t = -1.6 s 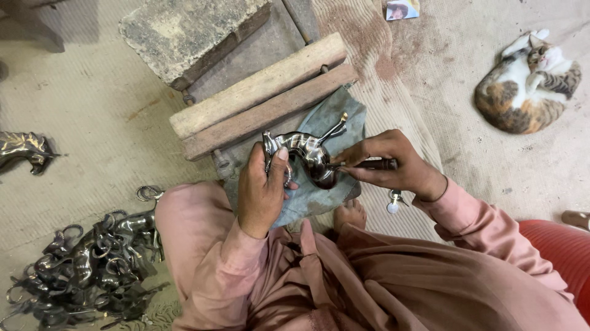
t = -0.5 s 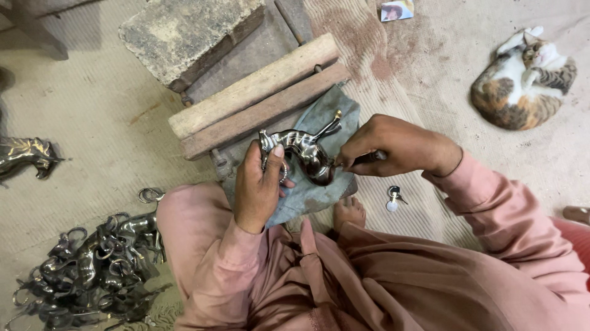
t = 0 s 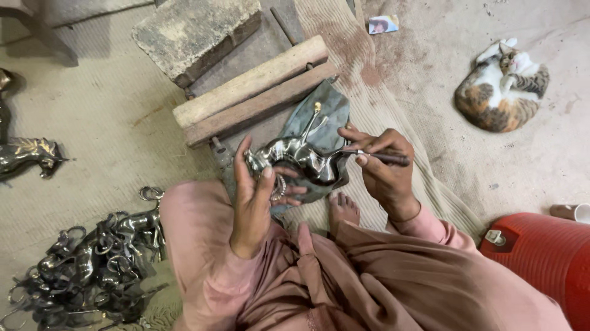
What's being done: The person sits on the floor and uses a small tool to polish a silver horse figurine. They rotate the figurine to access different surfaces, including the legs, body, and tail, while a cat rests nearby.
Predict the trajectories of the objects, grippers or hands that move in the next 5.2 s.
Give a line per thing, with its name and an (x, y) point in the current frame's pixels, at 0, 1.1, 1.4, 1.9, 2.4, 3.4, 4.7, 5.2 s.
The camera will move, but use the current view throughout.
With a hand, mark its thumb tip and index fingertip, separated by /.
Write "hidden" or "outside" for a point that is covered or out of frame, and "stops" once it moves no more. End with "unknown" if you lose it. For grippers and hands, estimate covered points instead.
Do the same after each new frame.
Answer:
small silver horned animal figurine: (297, 154) (306, 184) (313, 183) (312, 183) (312, 183) (314, 167) (301, 144) (299, 142)
small dark-handled metal tool: (376, 156) (356, 148) (355, 160) (352, 160) (350, 152) (372, 152) (362, 128) (361, 127)
left hand: (266, 168)/(250, 140) (296, 208)/(314, 191) (305, 209)/(318, 191) (307, 207)/(319, 191) (308, 207)/(318, 190) (315, 207)/(309, 167) (285, 152)/(279, 118) (280, 139)/(275, 111)
right hand: (361, 158)/(370, 152) (340, 155)/(338, 147) (341, 164)/(342, 157) (337, 165)/(341, 158) (334, 166)/(332, 163) (359, 162)/(358, 153) (348, 134)/(348, 127) (348, 132)/(347, 125)

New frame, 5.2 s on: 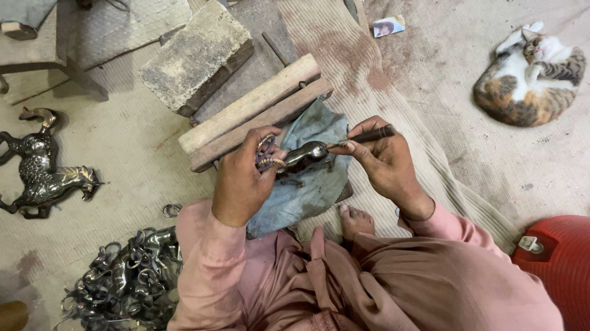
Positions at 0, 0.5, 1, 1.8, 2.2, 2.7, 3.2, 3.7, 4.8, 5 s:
small silver horned animal figurine: (301, 157) (289, 147) (287, 147) (298, 157) (303, 182) (304, 183) (303, 182) (301, 180) (297, 165) (300, 168)
small dark-handled metal tool: (363, 137) (351, 145) (350, 157) (385, 153) (346, 164) (331, 154) (326, 149) (335, 153) (355, 163) (369, 153)
left hand: (282, 156)/(275, 130) (264, 130)/(262, 112) (264, 129)/(262, 112) (283, 179)/(288, 171) (296, 213)/(296, 204) (297, 213)/(297, 205) (297, 209)/(294, 206) (292, 206)/(291, 204) (282, 191)/(281, 184) (284, 181)/(284, 168)
right hand: (350, 142)/(350, 135) (336, 148)/(342, 140) (334, 155)/(343, 149) (371, 159)/(376, 151) (333, 174)/(334, 165) (319, 167)/(322, 157) (319, 165)/(318, 155) (324, 168)/(325, 156) (344, 167)/(347, 160) (356, 157)/(358, 150)

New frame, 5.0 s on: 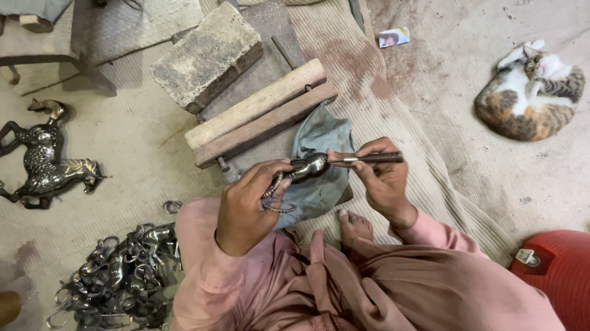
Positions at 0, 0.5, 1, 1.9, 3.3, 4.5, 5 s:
small silver horned animal figurine: (302, 170) (307, 176) (306, 175) (290, 150) (287, 145) (306, 166) (310, 169)
small dark-handled metal tool: (371, 158) (367, 156) (366, 153) (353, 137) (343, 166) (365, 172) (347, 162)
left hand: (287, 182)/(286, 169) (292, 177)/(291, 166) (290, 172)/(290, 160) (267, 138)/(269, 124) (265, 127)/(266, 120) (305, 143)/(311, 117) (313, 136)/(314, 121)
right hand: (358, 162)/(360, 155) (354, 163)/(355, 154) (353, 159)/(353, 152) (339, 144)/(342, 134) (324, 160)/(334, 157) (350, 179)/(356, 170) (330, 165)/(333, 156)

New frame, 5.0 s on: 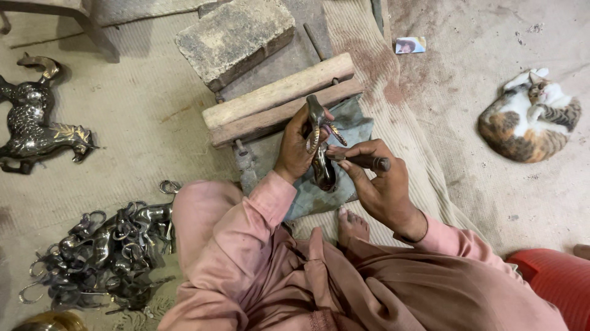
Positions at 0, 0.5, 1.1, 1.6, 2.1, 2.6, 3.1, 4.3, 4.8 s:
small silver horned animal figurine: (321, 164) (325, 163) (323, 161) (321, 161) (318, 162) (315, 167) (315, 167) (312, 165) (303, 170)
small dark-handled metal tool: (361, 161) (365, 156) (364, 165) (364, 187) (371, 164) (359, 154) (360, 162) (362, 197) (350, 165)
left hand: (329, 131)/(329, 116) (335, 129)/(333, 117) (331, 131)/(329, 118) (328, 130)/(327, 117) (320, 134)/(325, 123) (313, 141)/(317, 124) (312, 141)/(318, 125) (307, 141)/(313, 123) (296, 148)/(302, 130)
right hand: (344, 162)/(348, 153) (347, 158)/(352, 149) (346, 169)/(350, 159) (345, 186)/(355, 179) (355, 166)/(359, 162) (342, 161)/(347, 151) (341, 172)/(335, 169) (343, 196)/(356, 191) (334, 171)/(339, 161)

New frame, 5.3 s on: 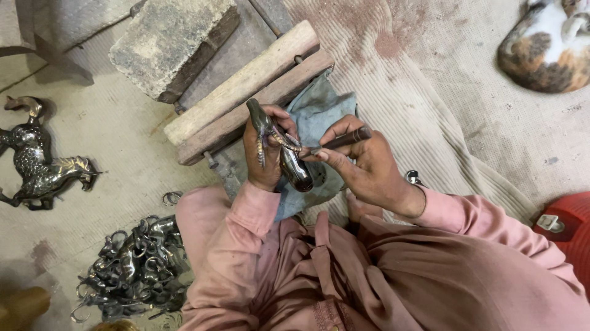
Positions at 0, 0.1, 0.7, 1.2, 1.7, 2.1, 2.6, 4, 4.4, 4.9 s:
small silver horned animal figurine: (291, 162) (292, 162) (292, 158) (294, 155) (292, 140) (307, 152) (303, 166) (316, 168) (310, 165) (306, 165)
small dark-handled metal tool: (340, 142) (342, 144) (345, 152) (355, 178) (372, 156) (360, 127) (348, 141) (352, 134) (353, 144) (355, 145)
left hand: (274, 142)/(283, 114) (274, 141)/(282, 113) (275, 136)/(282, 110) (277, 133)/(284, 107) (267, 121)/(266, 104) (336, 183)/(310, 168) (356, 221)/(277, 133) (377, 212)/(294, 141) (365, 209)/(283, 137) (360, 209)/(282, 136)
right hand: (325, 155)/(327, 144) (325, 156)/(326, 144) (329, 166)/(328, 156) (337, 182)/(345, 174) (361, 161)/(362, 154) (353, 134)/(350, 125) (338, 151)/(339, 141) (334, 149)/(337, 134) (337, 154)/(340, 141) (337, 156)/(340, 145)

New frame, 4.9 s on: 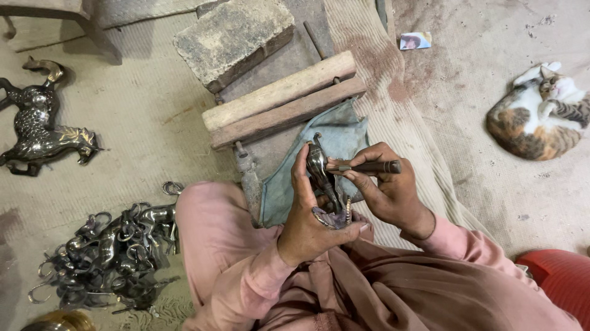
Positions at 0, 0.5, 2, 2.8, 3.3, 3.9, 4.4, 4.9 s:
small silver horned animal figurine: (322, 177) (322, 177) (323, 182) (316, 178) (310, 176) (310, 176) (310, 174) (311, 170)
small dark-handled metal tool: (367, 167) (367, 174) (363, 154) (357, 164) (352, 166) (355, 172) (354, 180) (380, 161)
left hand: (365, 226)/(304, 146) (362, 226)/(304, 146) (356, 236)/(307, 154) (346, 232)/(297, 149) (338, 230)/(293, 143) (339, 229)/(295, 142) (336, 225)/(295, 142) (289, 186)/(301, 143)
right hand: (349, 174)/(354, 165) (350, 180)/(356, 172) (344, 161)/(349, 151) (340, 172)/(344, 163) (336, 175)/(340, 165) (337, 179)/(341, 168) (338, 186)/(343, 178) (367, 164)/(373, 156)

